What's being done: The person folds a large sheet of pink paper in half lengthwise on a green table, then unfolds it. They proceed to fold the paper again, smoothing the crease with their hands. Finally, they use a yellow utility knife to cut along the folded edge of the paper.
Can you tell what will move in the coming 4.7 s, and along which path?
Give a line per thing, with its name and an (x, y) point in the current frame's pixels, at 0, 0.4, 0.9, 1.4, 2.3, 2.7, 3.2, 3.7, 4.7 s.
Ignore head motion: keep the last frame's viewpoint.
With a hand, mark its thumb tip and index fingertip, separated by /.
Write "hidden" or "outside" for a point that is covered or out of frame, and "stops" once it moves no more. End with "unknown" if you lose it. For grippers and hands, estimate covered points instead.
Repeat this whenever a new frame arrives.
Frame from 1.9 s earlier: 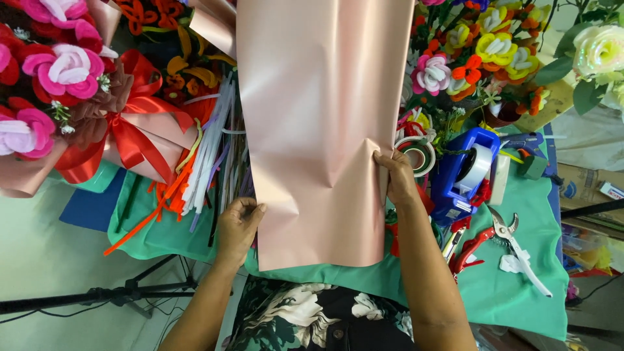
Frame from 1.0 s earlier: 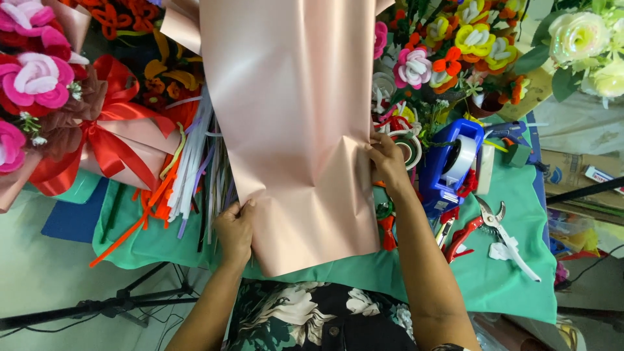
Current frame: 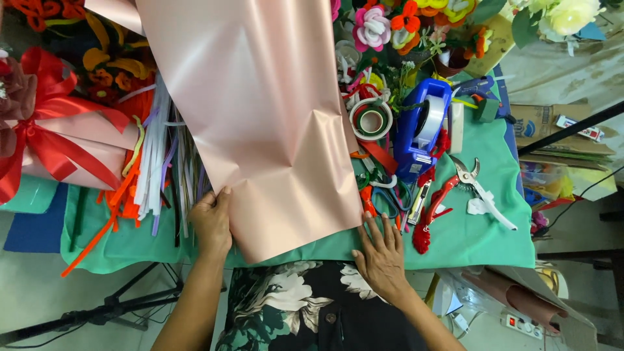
large pink paper sheet: (261, 109) (262, 110) (265, 108) (290, 113) (285, 113) (285, 105) (280, 119) (282, 116) (254, 117)
left hand: (228, 188)/(231, 187) (227, 188)/(227, 186) (230, 188)/(229, 190) (246, 196)/(245, 194) (243, 201)/(244, 206) (249, 198)/(249, 198) (248, 203)/(238, 192) (240, 190)/(236, 184) (207, 172)/(215, 195)
right hand: (354, 250)/(359, 224) (353, 247)/(366, 218) (354, 246)/(368, 221) (404, 237)/(402, 228) (355, 92)/(359, 97) (321, 150)/(322, 124) (294, 193)/(289, 165) (345, 147)/(353, 128) (340, 135)/(341, 141)

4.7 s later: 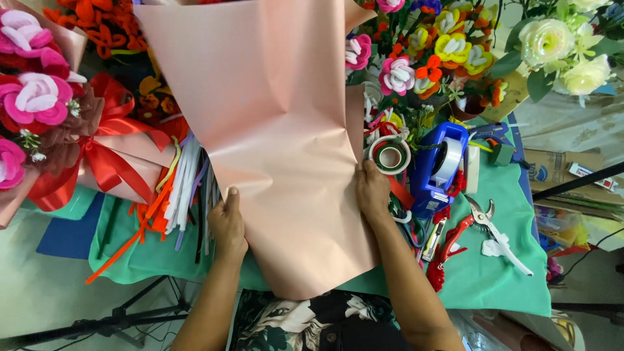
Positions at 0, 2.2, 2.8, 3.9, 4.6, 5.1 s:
large pink paper sheet: (283, 144) (268, 71) (326, 215) (325, 212) (329, 211) (333, 212)
left hand: (234, 192)/(239, 215) (183, 68)/(177, 53) (285, 277)/(319, 276) (309, 289)/(314, 243) (310, 283)/(316, 254) (308, 268)/(316, 255)
right hand: (360, 167)/(360, 173) (586, 42)/(586, 6) (461, 219)/(459, 203) (475, 291)/(473, 276) (404, 307)/(395, 294) (366, 301)/(342, 288)

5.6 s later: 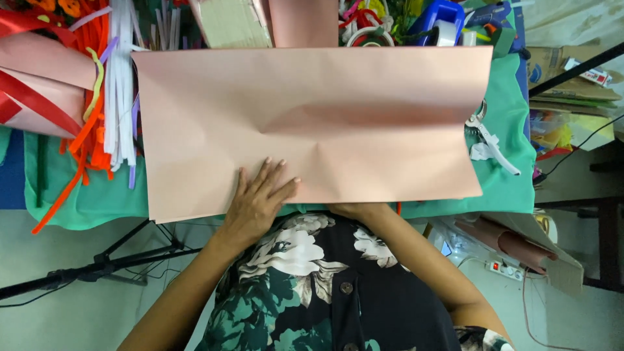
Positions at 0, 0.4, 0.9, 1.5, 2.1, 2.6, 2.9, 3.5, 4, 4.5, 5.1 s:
left hand: (282, 201)/(297, 183) (288, 204)/(296, 182) (288, 208)/(294, 181) (295, 209)/(299, 180) (294, 208)/(298, 181) (293, 208)/(297, 181) (293, 209)/(297, 182) (294, 211)/(295, 185) (295, 211)/(299, 183) (304, 172)/(292, 169) (314, 170)/(308, 146)
right hand: (320, 213)/(312, 205) (325, 206)/(319, 196) (346, 209)/(341, 197) (339, 209)/(334, 193) (347, 212)/(342, 188) (377, 220)/(384, 189) (448, 196)/(449, 216) (303, 211)/(294, 185) (301, 180)/(294, 142) (305, 161)/(301, 124) (313, 148)/(311, 110)

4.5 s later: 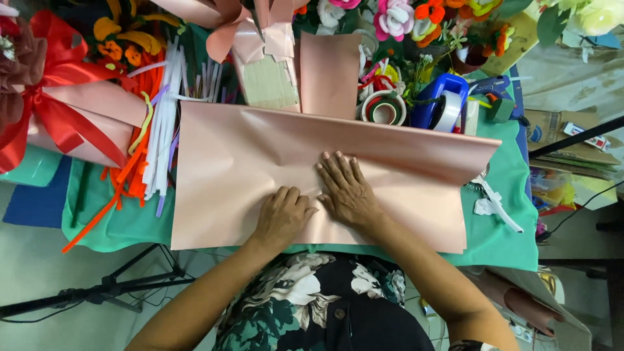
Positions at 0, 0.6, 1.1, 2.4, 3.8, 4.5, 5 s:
large pink paper sheet: (324, 180) (324, 179) (324, 183) (325, 181) (316, 185) (285, 156) (256, 68)
left hand: (314, 209)/(303, 204) (324, 207)/(320, 185) (322, 207)/(320, 184) (329, 148)/(323, 134) (172, 106)/(177, 106) unknown
right hand: (316, 198)/(316, 165) (324, 187)/(325, 152) (345, 123)/(343, 113) (350, 120)/(348, 123) (370, 130)/(373, 134) (481, 162)/(494, 175) (383, 167)/(373, 172)

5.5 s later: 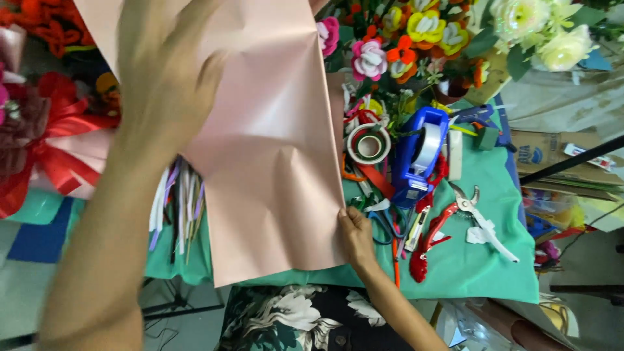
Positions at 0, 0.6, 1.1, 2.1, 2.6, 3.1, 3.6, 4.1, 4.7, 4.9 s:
large pink paper sheet: (258, 127) (251, 138) (241, 122) (259, 137) (259, 140) (255, 137) (251, 140) (250, 140) stops
yellow utility knife: (415, 229) (415, 229) (415, 229) (415, 229) (415, 229) (415, 221) (436, 225) (376, 237) (446, 224) (456, 218)
small orange pipe cleaner bundle: hidden hidden hidden (346, 227) (346, 227) (346, 227) (346, 227) (346, 227) (456, 219) (439, 211)
left hand: (229, 39)/outside (203, 154)/(192, 162) (323, 213)/(328, 183) (328, 207)/(317, 177) (326, 211)/(319, 196) (321, 222)/(318, 202) (324, 226)/(322, 205) (322, 227)/(323, 212) (329, 244)/(321, 217) (332, 257)/(324, 222)
right hand: (342, 214)/(336, 225) (345, 223)/(342, 233) (336, 223)/(337, 227) (351, 270)/(358, 273) (418, 262)/(414, 258) (409, 231)/(425, 210) (437, 245)/(446, 227) (360, 251)/(373, 242) (430, 231)/(440, 224) (443, 232)/(461, 223)

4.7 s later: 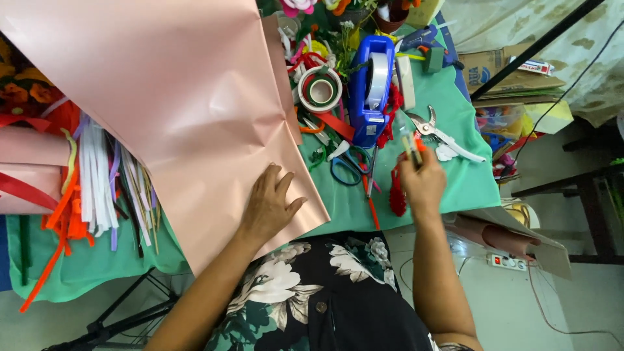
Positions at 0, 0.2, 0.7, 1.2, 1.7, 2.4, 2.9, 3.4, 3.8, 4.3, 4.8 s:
large pink paper sheet: (190, 109) (192, 112) (201, 118) (203, 120) (200, 121) stops
yellow utility knife: (411, 150) (420, 143) (368, 237) (359, 243) (355, 244) (352, 237) (351, 234) stops
small orange pipe cleaner bundle: (419, 144) (403, 140) (398, 141) stops
left hand: (305, 198)/(291, 174) (311, 210)/(295, 178) (318, 212)/(316, 188) (318, 214)/(317, 189) (318, 216)/(316, 190) (317, 219)/(316, 189) stops
right hand: (398, 162)/(406, 153) (410, 160)/(425, 148) (384, 247)/(378, 236) (373, 255)/(370, 248) (361, 254)/(365, 251) (360, 248)/(362, 248) (359, 244)/(362, 246) (357, 248)/(364, 235) (359, 242)/(355, 231) stops

